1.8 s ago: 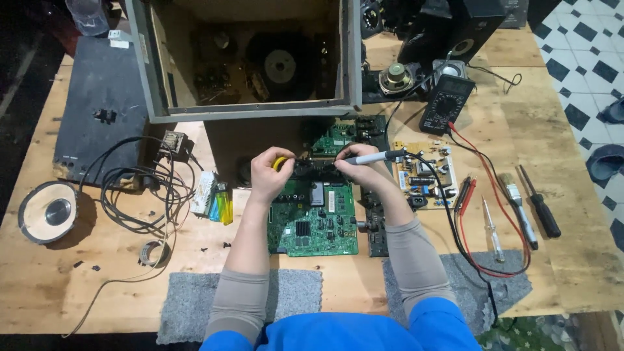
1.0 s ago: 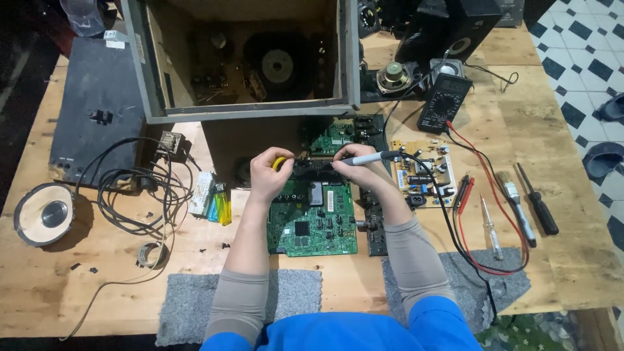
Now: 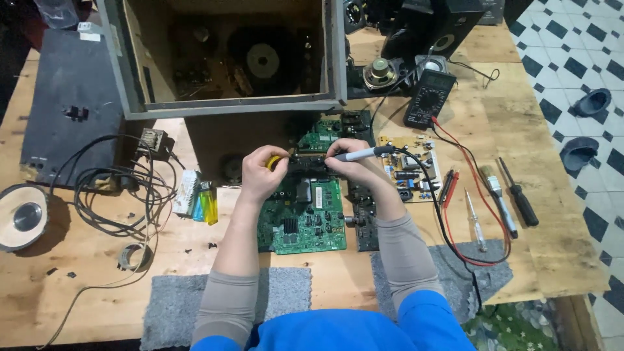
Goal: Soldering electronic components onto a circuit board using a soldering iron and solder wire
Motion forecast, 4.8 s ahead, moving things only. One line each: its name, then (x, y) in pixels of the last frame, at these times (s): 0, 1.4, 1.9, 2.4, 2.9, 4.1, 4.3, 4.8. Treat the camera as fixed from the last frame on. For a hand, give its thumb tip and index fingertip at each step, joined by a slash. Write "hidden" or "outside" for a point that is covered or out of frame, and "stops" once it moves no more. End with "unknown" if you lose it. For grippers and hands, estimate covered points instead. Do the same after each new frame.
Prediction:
white-handled soldering iron: (356, 154) (361, 154) (361, 156) (348, 162) (343, 164) (362, 153) stops
yellow solder wire spool: (273, 162) (269, 160) (260, 158) (250, 167) (251, 175) (246, 172) (247, 169) (252, 172)
left hand: (287, 159)/(289, 156) (279, 151)/(276, 144) (269, 146)/(265, 135) (256, 163)/(248, 154) (253, 172)/(247, 161) (240, 166)/(240, 159) (243, 165)/(245, 160) (250, 167)/(253, 162)
right hand: (327, 161)/(326, 157) (323, 156)/(320, 151) (319, 156)/(320, 159) (310, 163)/(312, 166) (310, 167)/(312, 172) (323, 154)/(324, 157) (325, 151)/(328, 150) (325, 151)/(328, 150)

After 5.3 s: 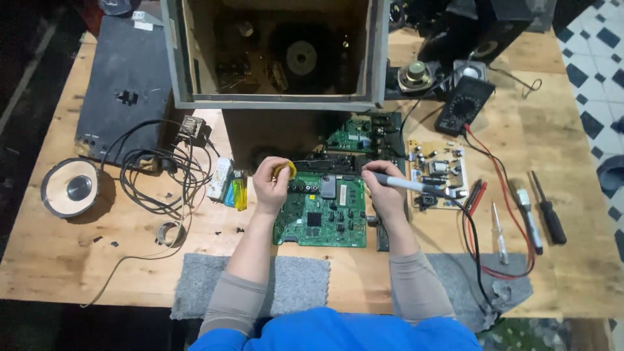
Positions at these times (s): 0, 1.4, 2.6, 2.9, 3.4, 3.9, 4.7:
white-handled soldering iron: (401, 183) (388, 193) stops
yellow solder wire spool: (287, 171) (300, 187) (303, 190) stops
left hand: (286, 166)/(287, 163) (310, 183)/(309, 181) (313, 185)/(314, 182) stops
right hand: (367, 169)/(370, 166) (355, 177)/(359, 174) (356, 178)/(360, 175) (354, 179)/(358, 175) (355, 178)/(359, 175) (358, 178)/(361, 175) (362, 176)/(364, 175)

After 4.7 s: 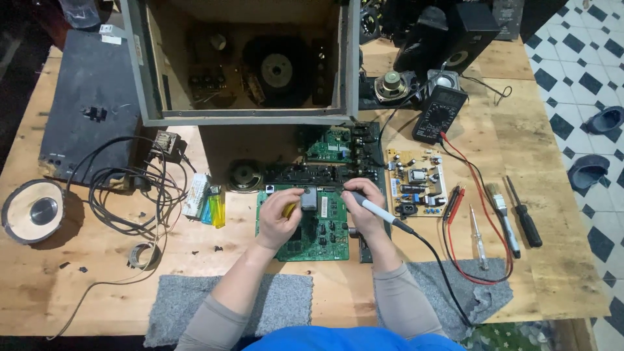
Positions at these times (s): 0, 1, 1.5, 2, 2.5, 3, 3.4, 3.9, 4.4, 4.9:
white-handled soldering iron: (374, 209) (370, 210) (368, 209) (355, 214) (381, 207) (374, 207) (374, 209) (372, 220) (363, 238) (379, 223)
yellow solder wire spool: (289, 210) (283, 209) (278, 207) (279, 205) (291, 209) (298, 206) (298, 212) (311, 224) (322, 228) (339, 207)
left hand: (300, 202)/(300, 201) (294, 201)/(295, 200) (288, 198)/(288, 198) (289, 198)/(288, 196) (301, 201)/(303, 198) (306, 202)/(307, 200) (308, 202)/(309, 200) (321, 213)/(325, 212) (331, 228)/(334, 229) (251, 308)/(248, 302)
right hand: (346, 191)/(347, 189) (338, 193)/(340, 191) (333, 194)/(336, 192) (325, 199)/(327, 193) (347, 189)/(351, 186) (342, 193)/(344, 189) (342, 193)/(345, 189) (338, 200)/(338, 195) (326, 232)/(321, 218) (342, 207)/(342, 198)

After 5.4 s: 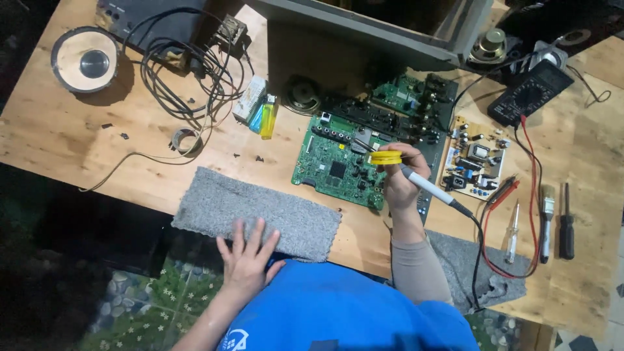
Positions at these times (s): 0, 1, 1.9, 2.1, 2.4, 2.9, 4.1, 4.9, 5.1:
yellow solder wire spool: (386, 158) (383, 155) (384, 155) (383, 156) (382, 156) (384, 156) (375, 160) (382, 152) (377, 144)
left hand: (288, 262)/(281, 234) (289, 264)/(283, 234) (304, 265)/(310, 245) (299, 260)/(311, 255) (278, 236)/(264, 199) (291, 258)/(278, 214) (327, 219)/(329, 208) (390, 158)/(391, 140) (379, 145)/(382, 131)

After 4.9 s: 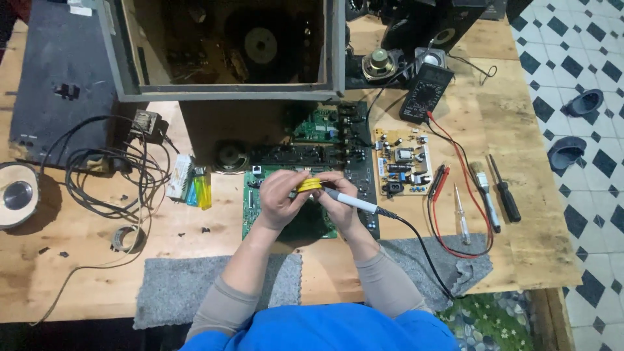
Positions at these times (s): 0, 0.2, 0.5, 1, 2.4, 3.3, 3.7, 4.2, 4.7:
white-handled soldering iron: (353, 201) (357, 200) (368, 196) (390, 179) (391, 181) (385, 178) (392, 178) (393, 179) (528, 270)
yellow solder wire spool: (308, 184) (299, 180) (286, 165) (281, 160) (298, 182) (299, 182) stops
left hand: (314, 189)/(308, 174) (302, 180)/(298, 168) (279, 166)/(279, 155) (279, 161)/(278, 151) (302, 177)/(306, 171) stops
right hand: (311, 189)/(317, 180) (319, 186)/(319, 180) (334, 175)/(336, 172) (357, 161)/(362, 158) (357, 166)/(363, 167) (353, 168)/(358, 168) (357, 167)/(363, 167) (357, 169)/(362, 168) (491, 244)/(498, 244)

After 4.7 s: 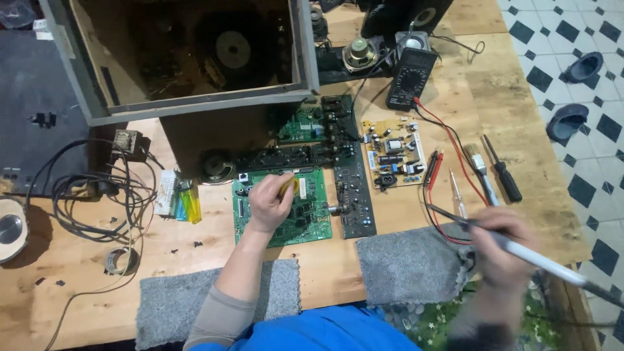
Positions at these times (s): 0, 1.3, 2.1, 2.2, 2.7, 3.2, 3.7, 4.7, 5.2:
white-handled soldering iron: (527, 253) (382, 184) (381, 179) (383, 180) (372, 184) (373, 183) (386, 179) (378, 183) (381, 182)
yellow solder wire spool: (290, 185) (281, 183) (285, 184) (281, 182) (278, 183) (279, 182) (266, 182) (280, 186) (282, 187)
left hand: (290, 182)/(292, 177) (286, 178)/(288, 172) (287, 177)/(290, 171) (284, 178)/(287, 174) (283, 178)/(285, 175) (281, 176)/(283, 172) (268, 173)/(269, 171) (286, 181)/(288, 178) (289, 181)/(290, 178)
right hand: (487, 229)/(494, 229) (349, 164)/(352, 171) (351, 162)/(352, 168) (347, 165)/(351, 169) (338, 170)/(344, 171) (338, 171)/(344, 171) (349, 165)/(353, 168) (342, 169)/(346, 174) (345, 167)/(349, 173)

